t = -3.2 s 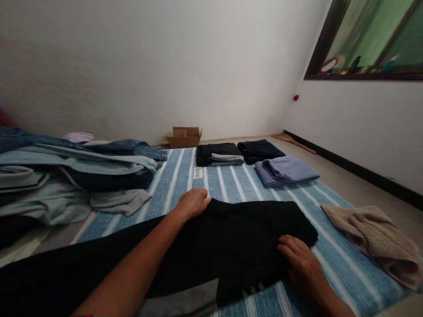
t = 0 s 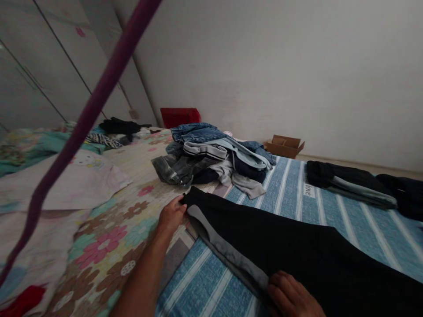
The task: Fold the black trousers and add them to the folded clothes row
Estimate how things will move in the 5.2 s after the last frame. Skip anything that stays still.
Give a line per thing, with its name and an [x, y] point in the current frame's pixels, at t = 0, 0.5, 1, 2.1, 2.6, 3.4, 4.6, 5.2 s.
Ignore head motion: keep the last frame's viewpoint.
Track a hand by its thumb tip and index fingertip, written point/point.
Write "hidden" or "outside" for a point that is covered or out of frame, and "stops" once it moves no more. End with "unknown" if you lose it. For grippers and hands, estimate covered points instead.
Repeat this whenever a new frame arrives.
black trousers with grey side stripe: [317, 264] [315, 265] [316, 267] [322, 269] [323, 271] [314, 262] stops
left hand: [186, 206]/[186, 200] [191, 204]/[185, 209] unknown
right hand: [279, 300]/[268, 290] [275, 303]/[268, 291] [274, 301]/[268, 290] [277, 302]/[265, 289] [281, 305]/[265, 295] [275, 302]/[265, 296] outside outside

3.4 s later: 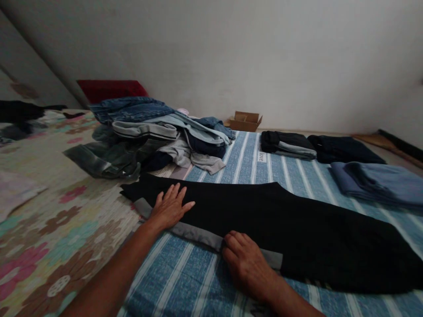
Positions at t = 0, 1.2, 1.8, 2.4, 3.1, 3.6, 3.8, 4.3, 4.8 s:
left hand: [192, 203]/[186, 189] [234, 242]/[238, 215] [233, 241]/[235, 214] [293, 212]/[282, 191] [315, 260]/[301, 220] [322, 281]/[301, 226] [310, 271]/[287, 223] [269, 247]/[252, 213] [240, 231]/[231, 208]
right hand: [230, 256]/[223, 256] [325, 273]/[309, 262] [332, 282]/[317, 270] [336, 281]/[319, 270] [344, 256]/[342, 241] [328, 271]/[330, 246] unknown

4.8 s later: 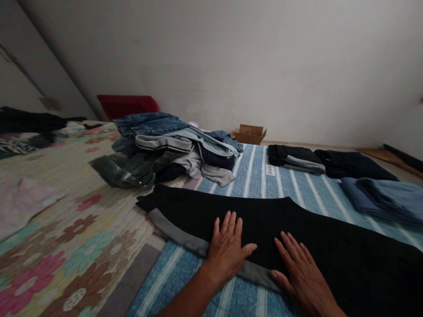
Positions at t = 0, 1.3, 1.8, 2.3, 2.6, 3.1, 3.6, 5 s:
black trousers with grey side stripe: [271, 240] [271, 239] [267, 236] [268, 243] [270, 244] [316, 247] [318, 249] [310, 241]
left hand: [256, 245]/[244, 220] [160, 201]/[151, 205] [163, 197]/[159, 197] [164, 196]/[156, 195] [169, 188]/[158, 188] [256, 212]/[259, 212] [264, 239]/[272, 237] [247, 271]/[248, 265]
right hand: [271, 272]/[274, 242] [270, 273]/[274, 244] [258, 251]/[262, 226] unknown

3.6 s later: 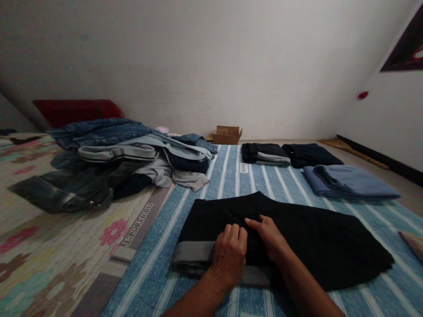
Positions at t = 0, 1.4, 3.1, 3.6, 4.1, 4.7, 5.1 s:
black trousers with grey side stripe: [281, 240] [271, 235] [261, 233] [261, 233] [265, 235] [268, 237] [269, 237]
left hand: [237, 241]/[244, 237] [221, 278]/[225, 271] unknown
right hand: [245, 219]/[246, 221] [286, 224]/[284, 224] [279, 220]/[279, 221] [273, 219]/[271, 219] [274, 221]/[272, 220] stops

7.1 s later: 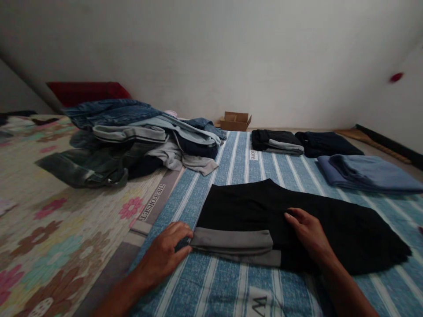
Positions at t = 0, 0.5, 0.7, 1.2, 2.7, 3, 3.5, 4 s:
left hand: [187, 247]/[193, 243] [188, 246]/[192, 251] [187, 247]/[191, 254] [186, 249]/[188, 259] [189, 249]/[194, 257] [189, 247]/[195, 254] [222, 226]/[229, 222] [273, 230]/[283, 215]
right hand: [285, 213]/[283, 211] [247, 189]/[246, 190] [223, 185]/[222, 189] [217, 189]/[221, 190] [212, 186]/[216, 189] [213, 182]/[215, 184] [277, 189]/[275, 190] [284, 212]/[288, 220]

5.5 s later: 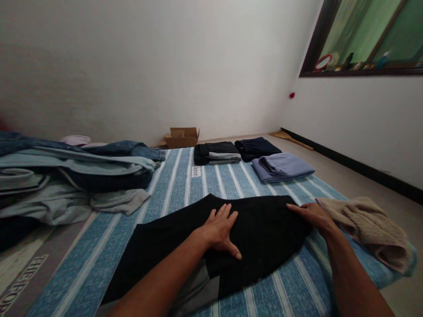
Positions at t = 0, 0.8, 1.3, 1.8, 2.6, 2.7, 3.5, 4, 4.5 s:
black trousers with grey side stripe: [221, 248] [222, 250] [180, 278] [184, 260] [169, 271] [172, 266] [178, 259] [182, 260] [185, 258]
left hand: [241, 260]/[237, 213] [236, 256]/[239, 210] [227, 218]/[225, 206] [158, 219]/[172, 229] [159, 247]/[158, 234] [159, 247]/[157, 236] [154, 254]/[146, 231] [148, 255]/[140, 224] [157, 236]/[160, 219]
right hand: [287, 205]/[298, 218] [289, 204]/[293, 202] [228, 207]/[230, 202] [158, 274]/[153, 267] [210, 307]/[207, 287] [211, 305]/[204, 288] [216, 300]/[203, 292] [246, 293]/[236, 280] [244, 290]/[235, 283]

